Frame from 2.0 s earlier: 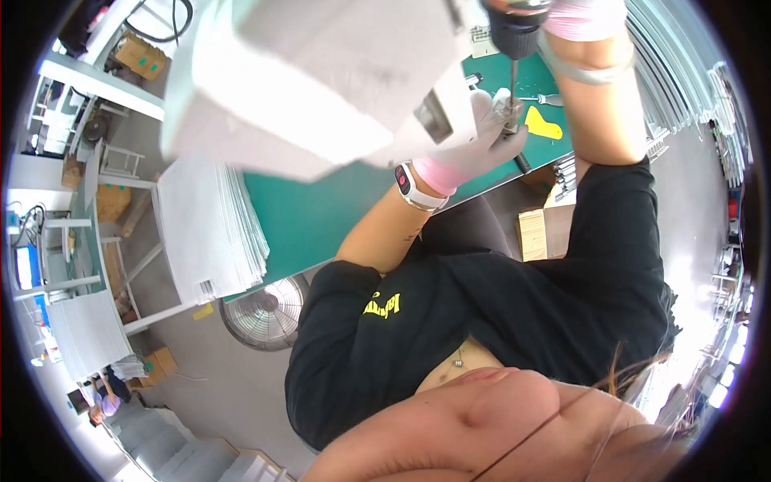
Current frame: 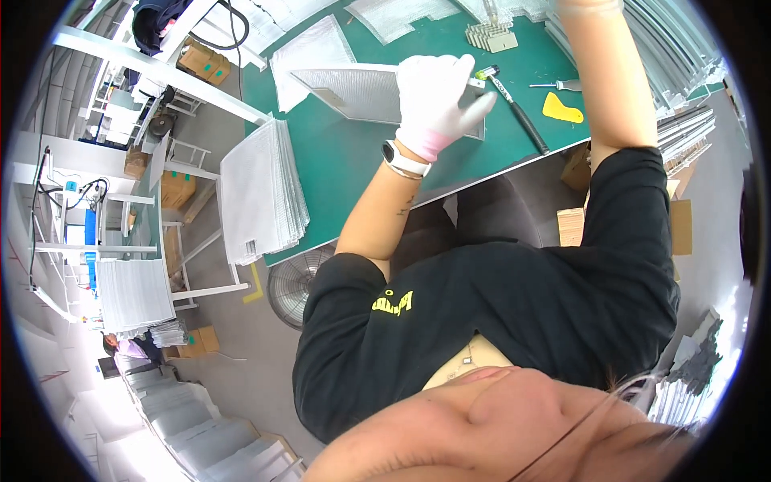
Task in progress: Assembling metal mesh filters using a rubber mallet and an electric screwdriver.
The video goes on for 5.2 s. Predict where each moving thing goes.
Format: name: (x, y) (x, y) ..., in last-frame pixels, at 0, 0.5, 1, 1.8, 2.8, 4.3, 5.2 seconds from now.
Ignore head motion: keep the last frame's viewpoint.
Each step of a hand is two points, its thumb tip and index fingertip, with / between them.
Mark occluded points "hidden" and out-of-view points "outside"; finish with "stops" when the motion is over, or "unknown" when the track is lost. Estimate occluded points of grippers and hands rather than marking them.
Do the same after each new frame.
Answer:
framed metal mesh filter: (383, 94) (399, 82) (390, 89) (390, 88) (417, 146) (421, 151) (435, 170)
rubber mallet with yellow head: (513, 106) (524, 107) (552, 70) (565, 80) (493, 191) (514, 164) (534, 148)
left hand: (486, 95)/(473, 64) (502, 79)/(485, 55) (495, 90)/(474, 59) (500, 90)/(477, 75) (423, 216)/(412, 168) (439, 223)/(433, 212) (430, 261)/(418, 265)

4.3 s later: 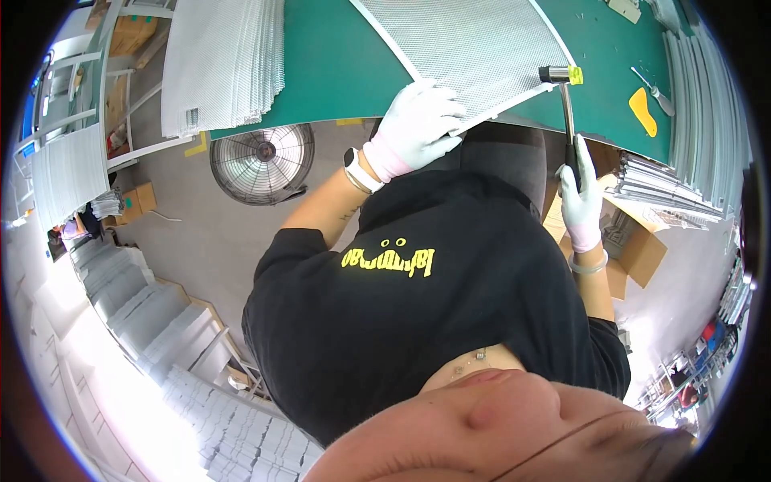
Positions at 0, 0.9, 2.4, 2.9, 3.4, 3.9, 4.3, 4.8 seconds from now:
framed metal mesh filter: (467, 48) (475, 78) (480, 91) (480, 85) (587, 136) hidden hidden hidden
rubber mallet with yellow head: (569, 123) (596, 122) outside outside (597, 37) stops
notched metal mesh sheet: (211, 60) (211, 60) (211, 60) (211, 60) (211, 60) (211, 60) (207, 34) (204, 39)
left hand: (456, 144)/(455, 129) (430, 189)/(415, 189) (365, 85)/(382, 89) (413, 160)/(417, 144) (404, 136)/(409, 117) (319, 17)/outside (248, 77)/(205, 88) (135, 87)/(133, 92)
right hand: (564, 172)/(573, 140) (583, 168)/(597, 138) (498, 42)/(484, 2) (548, 26)/outside (681, 227)/(671, 181) unknown

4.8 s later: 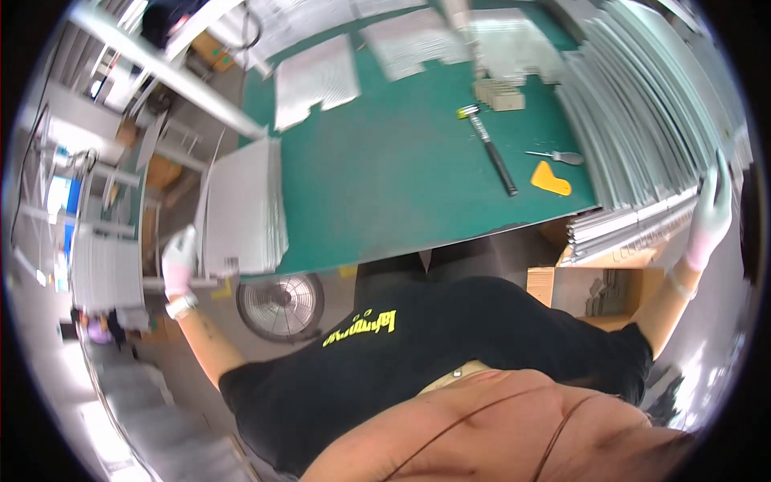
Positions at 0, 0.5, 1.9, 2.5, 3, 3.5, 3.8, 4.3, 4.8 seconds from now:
notched metal mesh sheet: (235, 207) (375, 179) (377, 166) hidden hidden hidden hidden hidden hidden
notched metal mesh sheet: hidden hidden (369, 135) (384, 169) (384, 170) (387, 164) stops
notched metal mesh sheet: hidden hidden hidden hidden hidden hidden (426, 54) (361, 69) (356, 126)
left hand: (189, 229)/(185, 232) (415, 229)/(396, 218) (346, 188)/(325, 176) (362, 214)/(339, 200) (362, 215)/(340, 201) (364, 213)/(351, 188) (355, 204)/(333, 183) (342, 116)/(358, 99) (350, 187)/(341, 169)
right hand: (712, 169)/(719, 149) (430, 174)/(423, 152) (427, 173)/(427, 151) (437, 199)/(438, 177) (437, 201)/(439, 180) (414, 107)/(423, 96) (392, 81)/(403, 74) (368, 33)/(362, 21) (432, 163)/(445, 113)

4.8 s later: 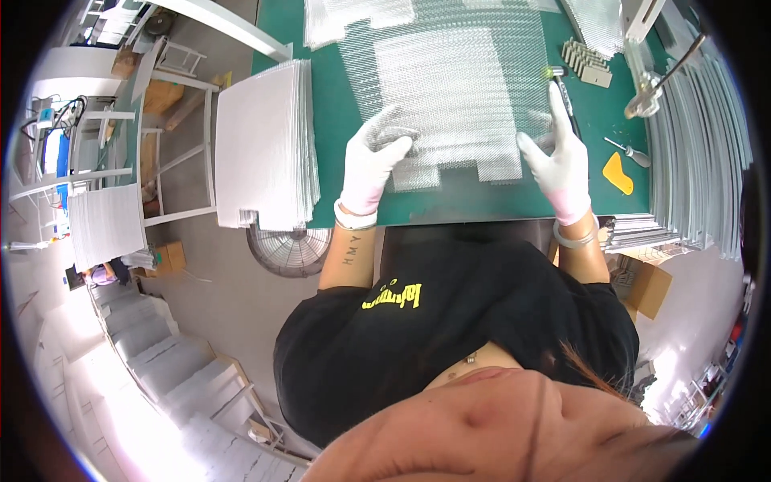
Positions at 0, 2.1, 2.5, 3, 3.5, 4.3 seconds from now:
notched metal mesh sheet: (448, 75) (442, 107) (437, 106) (437, 106) (437, 106) hidden
notched metal mesh sheet: (355, 12) (355, 12) (355, 12) (339, 1) (375, 32) (444, 108)
left hand: (409, 139)/(392, 110) (415, 141)/(393, 115) (414, 141)/(403, 115) (408, 148)/(384, 116) (309, 145)/(337, 112) (410, 143)/(386, 113)
right hand: (522, 136)/(552, 82) (499, 133)/(505, 110) (442, 43)/(446, 32) (374, 6)/outside (496, 18)/outside (507, 153)/(507, 135)

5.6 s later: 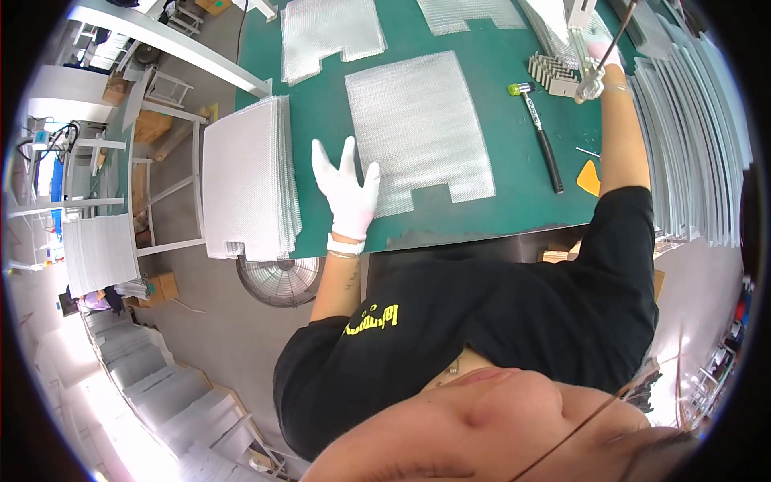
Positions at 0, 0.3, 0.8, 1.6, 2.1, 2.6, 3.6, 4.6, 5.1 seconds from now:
notched metal mesh sheet: (560, 24) (554, 23) (568, 29) (414, 86) (421, 129) (416, 131) (420, 130) (431, 175) (434, 183)
gray-green plastic latch: hidden hidden hidden hidden hidden hidden (567, 90) (571, 90) (444, 281)
left hand: (378, 168)/(353, 141) (396, 171)/(366, 139) (374, 191)/(345, 164) (427, 154)/(430, 126) (393, 178)/(362, 148) (400, 174)/(369, 145) (396, 172)/(371, 143) (429, 272)/(439, 262) (418, 246)/(428, 247)
right hand: (568, 41)/(575, 27) (551, 52)/(567, 43) (571, 25)/(595, 24) (474, 145)/(511, 92) (487, 165)/(510, 114) (478, 156)/(496, 114) (471, 155)/(478, 131) (577, 90)/(578, 77) (450, 287)/(445, 276)

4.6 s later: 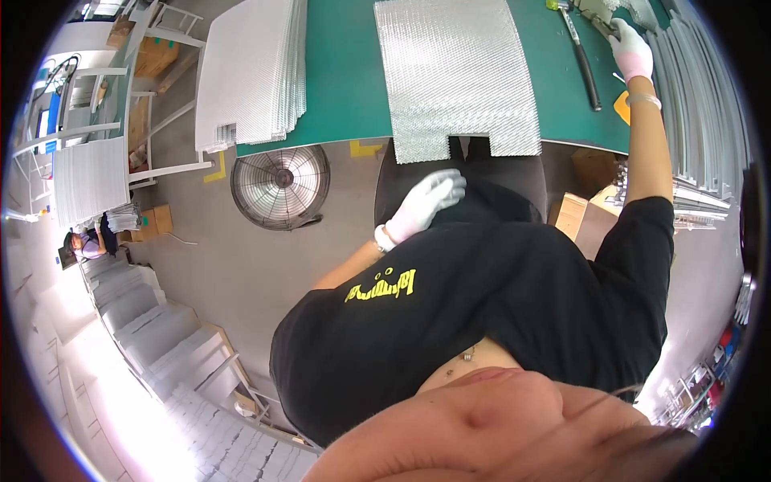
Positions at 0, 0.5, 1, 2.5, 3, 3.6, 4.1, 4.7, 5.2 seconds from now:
notched metal mesh sheet: (458, 75) (460, 84) (461, 86) (456, 83) (461, 93) (466, 111) (462, 75) (462, 63) (463, 40)
gray-green plastic latch: (606, 27) (467, 187) (473, 164) (462, 161) (504, 166) (510, 180) (478, 129) (471, 122) (464, 97)
left hand: (448, 181)/(458, 175) (437, 150)/(448, 154) (438, 153)/(451, 153) (450, 207)/(455, 211) (499, 143)/(508, 106) (498, 168)/(510, 137) (436, 61)/(434, 23) (383, 15)/(383, 13) (443, 113)/(452, 82)
right hand: (611, 31)/(612, 20) (473, 198)/(466, 187) (477, 173)/(461, 160) (464, 169)/(450, 166) (523, 158)/(504, 155) (513, 162)/(508, 155) (534, 168)/(523, 154) (532, 65)/(548, 49) (626, 208)/(628, 210)

